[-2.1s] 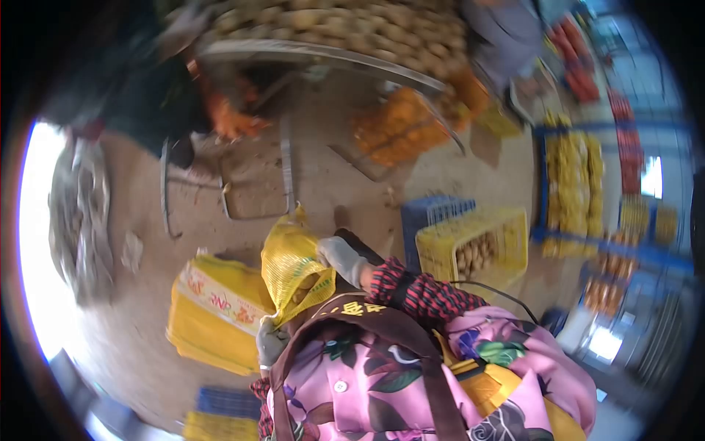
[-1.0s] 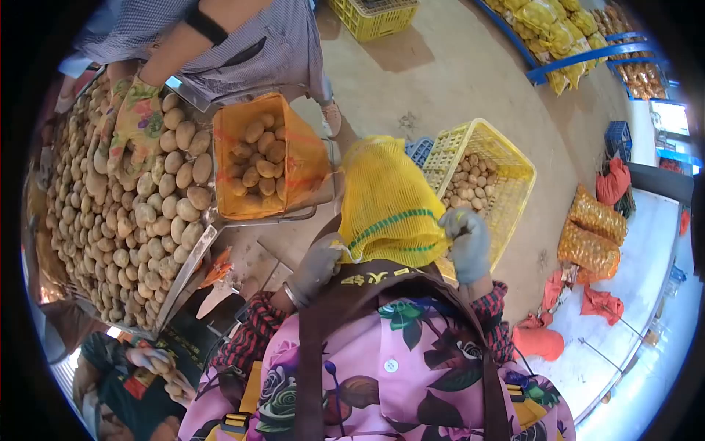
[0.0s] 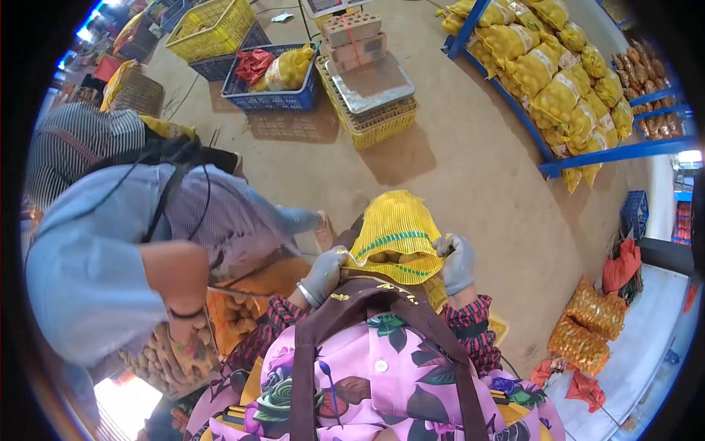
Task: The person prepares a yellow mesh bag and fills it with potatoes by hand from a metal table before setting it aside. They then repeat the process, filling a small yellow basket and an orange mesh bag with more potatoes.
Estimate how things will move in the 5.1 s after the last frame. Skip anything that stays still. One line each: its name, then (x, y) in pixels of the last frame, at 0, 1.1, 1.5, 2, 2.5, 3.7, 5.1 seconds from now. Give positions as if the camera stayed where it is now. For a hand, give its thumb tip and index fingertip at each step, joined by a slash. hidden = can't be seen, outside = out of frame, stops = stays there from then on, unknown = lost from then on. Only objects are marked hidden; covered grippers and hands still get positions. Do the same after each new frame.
filled yellow mesh bag: (397, 234) (370, 74) (364, 130) stops
small round potato: hidden hidden (321, 185) (327, 206) (346, 163) (542, 410) hidden
left hand: (345, 260)/(352, 265) (344, 118)/(341, 122) (398, 222)/(388, 228) (384, 223)/(373, 230) (395, 212)/(392, 219) (545, 417)/(534, 413) outside
right hand: (449, 236)/(448, 250) (423, 76)/(418, 85) (389, 166)/(392, 173) (341, 211)/(335, 212) (357, 169)/(351, 173) (548, 400)/(535, 411) outside

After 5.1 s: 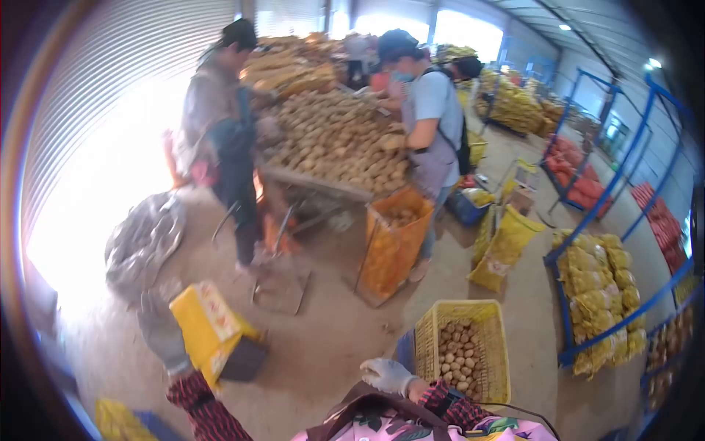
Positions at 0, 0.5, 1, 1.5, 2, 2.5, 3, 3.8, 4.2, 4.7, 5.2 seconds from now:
pale oblong potato: hidden hidden hidden hidden (316, 145) (298, 147) hidden hidden hidden hidden hidden
tan potato: hidden hidden hidden hidden hidden (302, 143) (342, 160) hidden hidden hidden hidden
left hand: (142, 313)/(145, 296) (314, 275)/(322, 278) (297, 210)/(299, 205) (300, 170)/(307, 174) (304, 148)/(310, 152) (285, 141)/(301, 142) (335, 160)/(338, 165) (315, 156)/(318, 165) (309, 146)/(300, 139) (316, 154)/(310, 150) (296, 147)/(301, 148)
right hand: (364, 378)/(363, 367) (340, 270)/(341, 266) (324, 218)/(326, 219) (336, 166)/(338, 162) (313, 148)/(313, 143) (302, 147)/(302, 139) (337, 155)/(339, 157) (334, 147)/(337, 142) (334, 159)/(333, 159) (314, 139)/(314, 129) (307, 134)/(302, 129)

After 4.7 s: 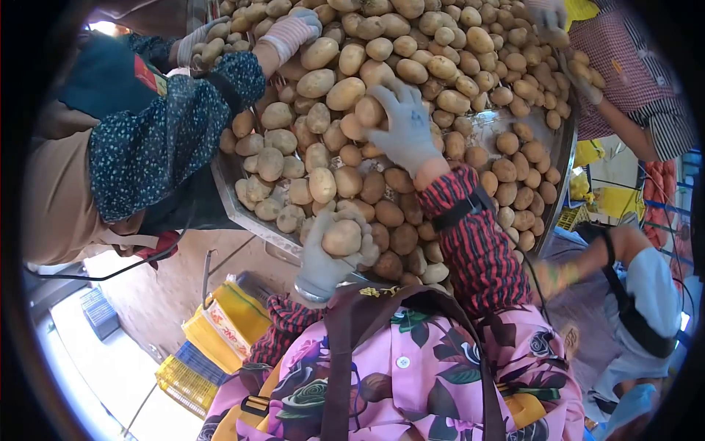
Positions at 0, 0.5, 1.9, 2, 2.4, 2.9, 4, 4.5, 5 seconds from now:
empty yellow mesh bag: hidden hidden hidden hidden hidden hidden (209, 367) (211, 353) (209, 354)
round potato: (342, 237) (314, 215) (291, 218) (294, 224) (306, 287) (325, 290) hidden hidden hidden
oblong potato: (369, 110) (336, 96) (301, 173) (302, 177) (313, 245) (328, 242) hidden hidden hidden
large potato: hidden hidden (376, 119) (385, 140) (369, 222) (428, 243) hidden hidden hidden
left hand: (367, 249)/(353, 207) (310, 193)/(328, 176) (268, 177)/(310, 157) (273, 183)/(315, 163) (324, 265)/(326, 231) (312, 246)/(335, 229) (242, 366)/(236, 363) (214, 332)/(201, 331) (208, 349)/(207, 349)
right hand: (371, 126)/(376, 89) (351, 104)/(336, 86) (379, 113)/(372, 97) (390, 134)/(380, 116) (381, 212)/(361, 196) (447, 247)/(435, 228) (253, 321)/(242, 309) (262, 372)/(259, 364) (260, 373)/(259, 364)

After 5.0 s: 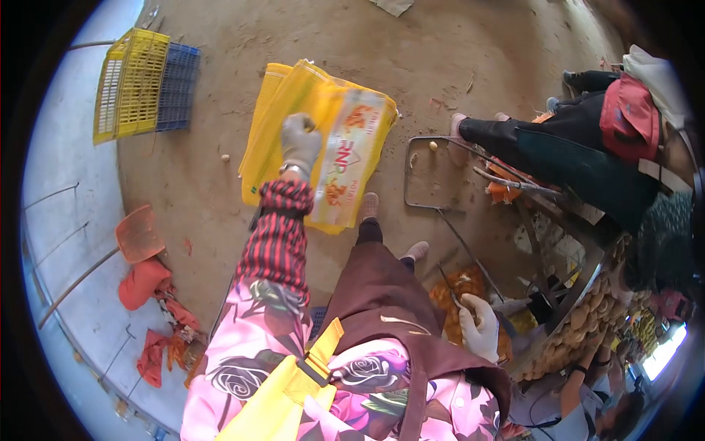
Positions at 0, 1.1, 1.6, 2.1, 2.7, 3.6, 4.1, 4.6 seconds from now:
empty yellow mesh bag: (325, 143) (258, 289) (353, 253) (565, 323) (576, 309) (538, 297) (534, 290) (529, 298)
left hand: (312, 129)/(311, 124) (289, 221)/(291, 195) (309, 202)/(313, 175) (470, 246)/(481, 237) (465, 266)/(460, 264) (507, 303)/(514, 289) (516, 287)/(511, 292) (453, 293)/(434, 269)
right hand: (463, 313)/(466, 299) (314, 387)/(289, 364) (492, 302)/(485, 284) (607, 318)/(614, 301) (580, 302)/(584, 292) (513, 301)/(511, 283) (519, 292)/(515, 287) (556, 263)/(552, 261)

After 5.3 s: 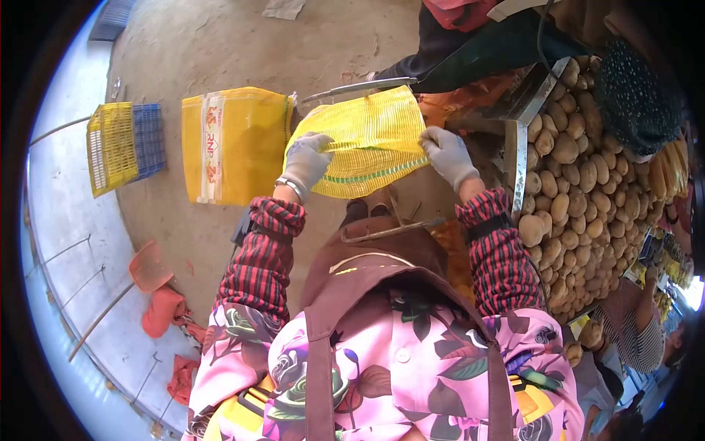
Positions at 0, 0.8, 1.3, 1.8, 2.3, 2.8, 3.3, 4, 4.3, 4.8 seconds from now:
empty yellow mesh bag: (358, 141) (378, 131) (370, 119) (373, 136) (366, 144) (370, 148) (375, 158) (388, 174) (392, 171) (420, 161)
left hand: (330, 153)/(330, 139) (332, 142)/(333, 134) (324, 101)/(328, 94) (324, 148)/(322, 128) (311, 171)/(324, 139) (340, 216)/(337, 180) (349, 231)/(348, 194) (355, 221)/(350, 207) (352, 225)/(358, 211) (491, 254)/(511, 229)
right hand: (421, 142)/(419, 140) (424, 135)/(420, 127) (416, 87)/(411, 84) (422, 159)/(422, 147) (412, 170)/(410, 161) (431, 199)/(425, 169) (435, 219)/(433, 180) (435, 205)/(443, 184) (433, 215)/(435, 191) (526, 283)/(543, 276)

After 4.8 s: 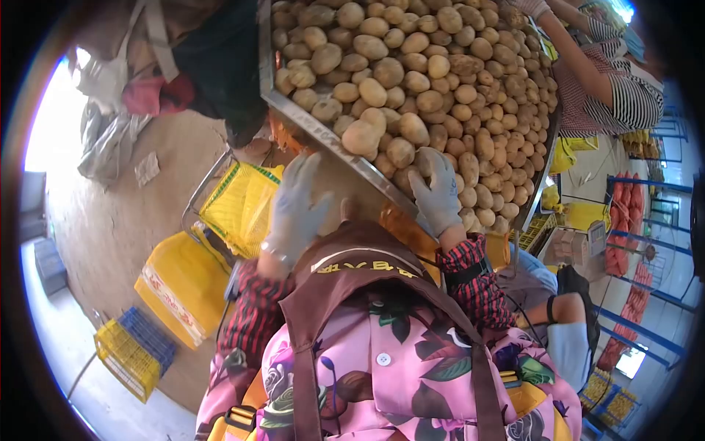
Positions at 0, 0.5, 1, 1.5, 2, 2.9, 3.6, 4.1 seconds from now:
round potato: (360, 137) (358, 133) (413, 131) (404, 135) (416, 118) (420, 103) (308, 179) (260, 243)
oblong potato: (414, 129) (426, 117) (448, 113) (421, 116) (425, 99) (420, 76) (300, 139) (243, 224)
large potato: hidden hidden hidden hidden (516, 82) (449, 91) (342, 131) (263, 210)
pair of potatoes: hidden hidden hidden hidden hidden (498, 55) (443, 28) (290, 163)
left hand: (328, 194)/(317, 161) (342, 117)/(359, 119) (412, 104)/(426, 105) (405, 99)/(434, 113) (406, 82)/(436, 96) (393, 58)/(430, 68) (266, 135)/(316, 123) (227, 229)/(243, 211)
right hand: (413, 176)/(421, 152) (419, 120)/(431, 103) (462, 110)/(454, 101) (477, 143)/(486, 131) (510, 83)/(524, 76) (490, 57)/(507, 50) (446, 15)/(440, 15) (304, 140)/(290, 139)

